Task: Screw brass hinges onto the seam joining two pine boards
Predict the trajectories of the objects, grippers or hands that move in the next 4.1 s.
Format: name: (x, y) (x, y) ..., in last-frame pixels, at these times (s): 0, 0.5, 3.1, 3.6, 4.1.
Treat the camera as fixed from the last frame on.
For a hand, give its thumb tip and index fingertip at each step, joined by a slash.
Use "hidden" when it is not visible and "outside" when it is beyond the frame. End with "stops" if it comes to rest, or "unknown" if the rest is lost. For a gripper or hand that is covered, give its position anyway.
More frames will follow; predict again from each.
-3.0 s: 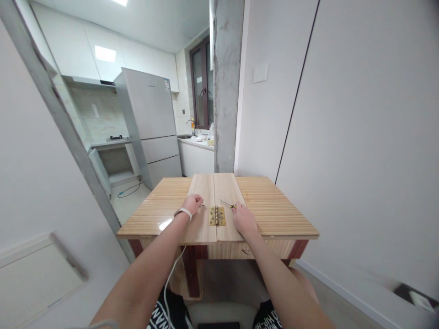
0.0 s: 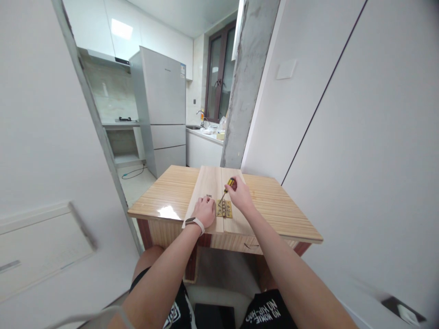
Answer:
right hand: (227, 186)/(229, 182) (226, 186)/(228, 182) (226, 166)/(219, 172) (217, 167)/(218, 178) (218, 173)/(222, 176)

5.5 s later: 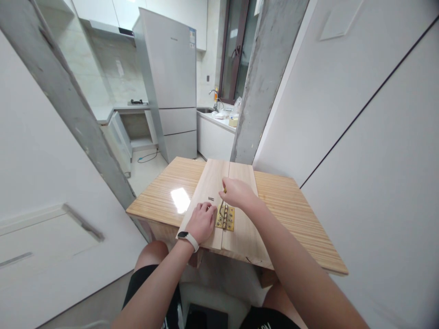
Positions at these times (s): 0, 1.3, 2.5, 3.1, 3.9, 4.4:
yellow and black screwdriver: (224, 193) (221, 194) (221, 200) (220, 207) stops
left hand: (213, 215)/(218, 210) (211, 212)/(216, 206) (212, 220)/(216, 214) (210, 223)/(214, 218) stops
right hand: (222, 192)/(226, 189) (215, 188)/(225, 188) (217, 190)/(225, 187) (217, 199)/(227, 194) stops

